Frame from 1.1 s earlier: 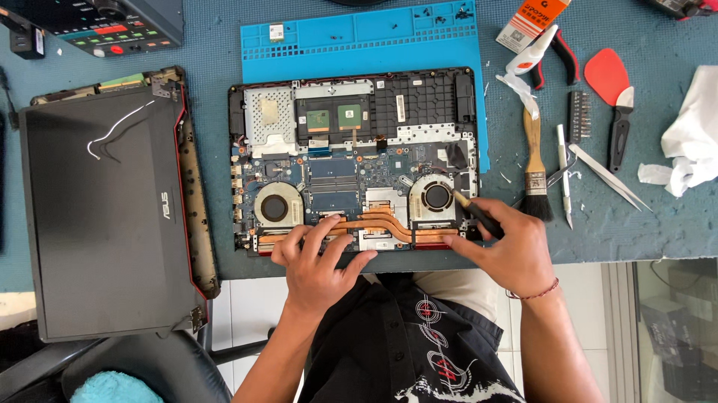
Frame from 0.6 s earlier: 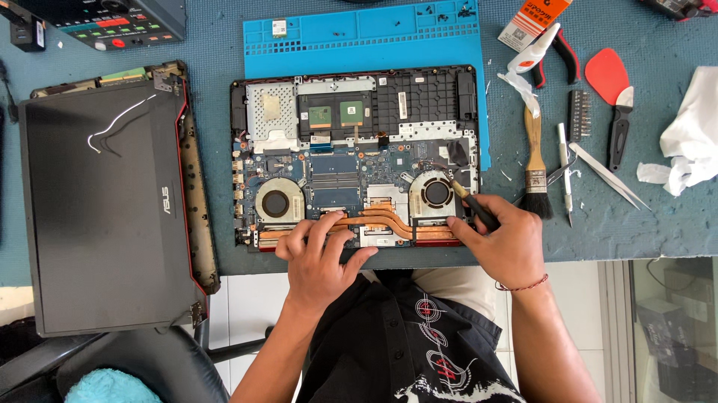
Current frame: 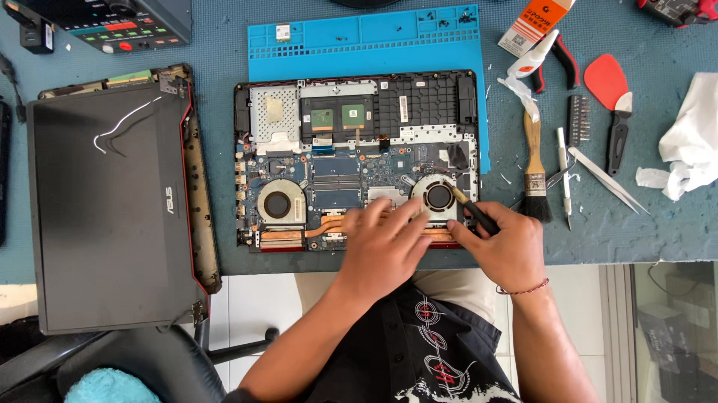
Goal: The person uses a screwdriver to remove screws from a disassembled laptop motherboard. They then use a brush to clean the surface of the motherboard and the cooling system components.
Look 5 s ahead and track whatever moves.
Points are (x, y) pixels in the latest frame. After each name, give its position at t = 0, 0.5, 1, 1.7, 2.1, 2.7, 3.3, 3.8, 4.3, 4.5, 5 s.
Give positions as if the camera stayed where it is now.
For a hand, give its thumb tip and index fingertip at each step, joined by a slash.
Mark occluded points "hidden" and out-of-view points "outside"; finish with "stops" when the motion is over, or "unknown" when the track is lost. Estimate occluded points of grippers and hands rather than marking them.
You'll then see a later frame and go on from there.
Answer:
black and brass screwdriver: (473, 209) (470, 210) (471, 199) (499, 196) (483, 198) (480, 196) (479, 197) (509, 194) (481, 216) (482, 212) (499, 188)
left hand: (433, 237)/(425, 220) (452, 217)/(440, 204) (452, 220)/(440, 207) (446, 225)/(439, 209) (433, 221)/(428, 192) (431, 224)/(419, 208) (429, 220)/(423, 200) (432, 222)/(421, 203) (441, 225)/(439, 227) (446, 224)/(446, 210) (454, 247)/(441, 237)
right hand: (454, 227)/(469, 217) (462, 208)/(465, 209) (464, 199)/(471, 204) (496, 200)/(495, 189) (455, 216)/(466, 174) (461, 207)/(466, 179) (459, 207)/(465, 181) (505, 199)/(505, 187) (469, 218)/(476, 202) (475, 215)/(475, 200) (490, 192)/(502, 180)

